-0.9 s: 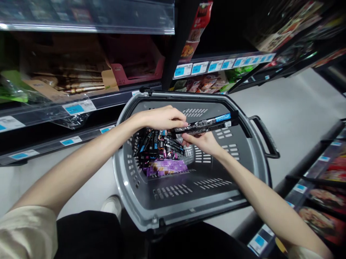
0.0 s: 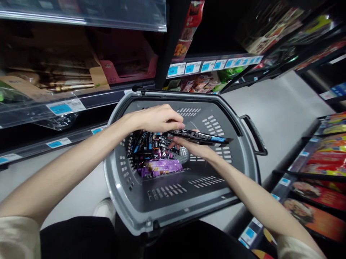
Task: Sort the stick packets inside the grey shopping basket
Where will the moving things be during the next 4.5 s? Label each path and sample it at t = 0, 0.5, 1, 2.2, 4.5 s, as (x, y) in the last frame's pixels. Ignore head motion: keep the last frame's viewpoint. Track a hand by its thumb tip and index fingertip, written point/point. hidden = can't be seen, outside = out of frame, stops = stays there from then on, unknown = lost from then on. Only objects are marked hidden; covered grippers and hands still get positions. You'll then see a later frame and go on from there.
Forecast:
black and blue stick packet: (200, 137) (200, 139) (204, 135) (200, 131) (211, 117)
left hand: (183, 127)/(172, 133) (184, 126)/(170, 132) (184, 122)/(182, 121) (179, 123)/(174, 128) (185, 136)/(186, 130)
right hand: (171, 137)/(169, 147) (170, 138)/(172, 149) (176, 131)/(173, 146) (174, 131)/(173, 143) unknown

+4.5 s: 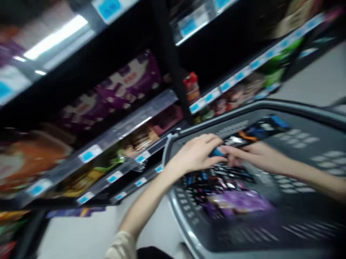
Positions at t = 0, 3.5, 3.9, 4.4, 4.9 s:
black and blue stick packet: (250, 135) hidden hidden hidden (230, 152)

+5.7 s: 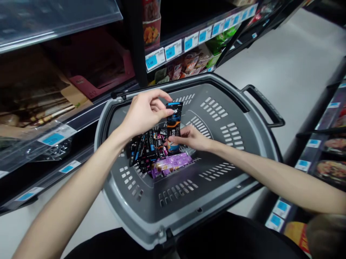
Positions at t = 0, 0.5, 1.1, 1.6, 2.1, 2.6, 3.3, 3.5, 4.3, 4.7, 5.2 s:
left hand: (173, 112)/(171, 103) (173, 127)/(170, 112) (170, 131)/(165, 118) (168, 134)/(166, 119) (170, 129)/(168, 116) (174, 123)/(167, 118) (174, 117)/(166, 117) (173, 117)/(165, 116) (167, 133)/(165, 117) (163, 133)/(165, 115) (163, 137)/(168, 119)
right hand: (168, 140)/(168, 146) (169, 136)/(167, 144) (172, 132)/(170, 142) (171, 130)/(171, 139) (172, 129)/(175, 136) (173, 124)/(182, 133) (172, 125)/(180, 135) (172, 128)/(179, 135) (171, 132)/(176, 138) (169, 138)/(173, 144) (168, 140)/(174, 146)

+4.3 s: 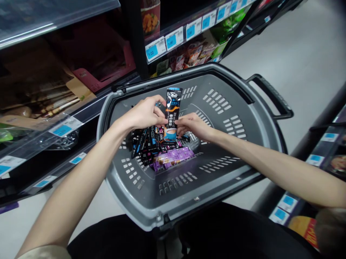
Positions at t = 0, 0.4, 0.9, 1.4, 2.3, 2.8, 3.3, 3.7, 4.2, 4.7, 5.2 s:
right hand: (171, 123)/(177, 129) (170, 129)/(174, 135) (169, 131)/(175, 137) (170, 126)/(177, 132) (171, 127)/(183, 137) (171, 127)/(183, 136) (173, 123)/(180, 133) (172, 123)/(180, 133) (172, 126)/(177, 133) (172, 131)/(170, 127) (173, 129)/(172, 127)

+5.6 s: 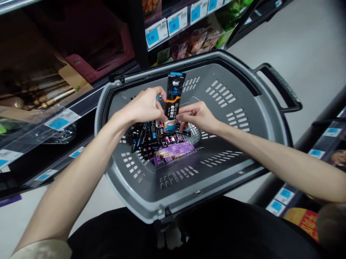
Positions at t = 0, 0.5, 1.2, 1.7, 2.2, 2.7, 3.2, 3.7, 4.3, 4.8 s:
black and blue stick packet: (173, 102) (173, 102) (177, 100) (175, 101) (175, 104) (174, 103) (177, 102) (183, 104) (190, 98) (193, 95)
left hand: (165, 122)/(167, 103) (165, 120)/(168, 102) (170, 110)/(170, 105) (170, 110)/(168, 109) (168, 111)/(166, 109) (180, 117)/(181, 107) (177, 112)/(183, 98) (178, 110)/(177, 104) (177, 109)/(180, 97) (173, 104)/(176, 92)
right hand: (174, 119)/(177, 122) (174, 115)/(177, 122) (177, 108)/(180, 118) (177, 105)/(180, 115) (176, 111)/(179, 117) (175, 119)/(181, 113) (175, 117)/(183, 118) (174, 117)/(178, 120) (182, 103)/(176, 108) (184, 98)/(178, 103)

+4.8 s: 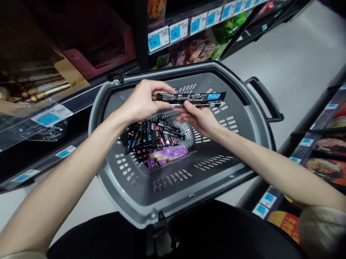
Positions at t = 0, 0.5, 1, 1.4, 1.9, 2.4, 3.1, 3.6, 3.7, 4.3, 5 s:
black and blue stick packet: (191, 100) (194, 102) (199, 104) (197, 104) (195, 105) (194, 101) (190, 99) (171, 95) (172, 96) (175, 109) (182, 116)
right hand: (183, 102)/(176, 107) (176, 112)/(177, 111) (175, 113)/(180, 110) (175, 113)/(179, 111) (176, 113)/(178, 116) (181, 108)/(182, 109) (183, 105)/(180, 108) (189, 96)/(189, 94) (186, 99)/(187, 95) (179, 111)/(181, 103) (176, 117)/(179, 111)

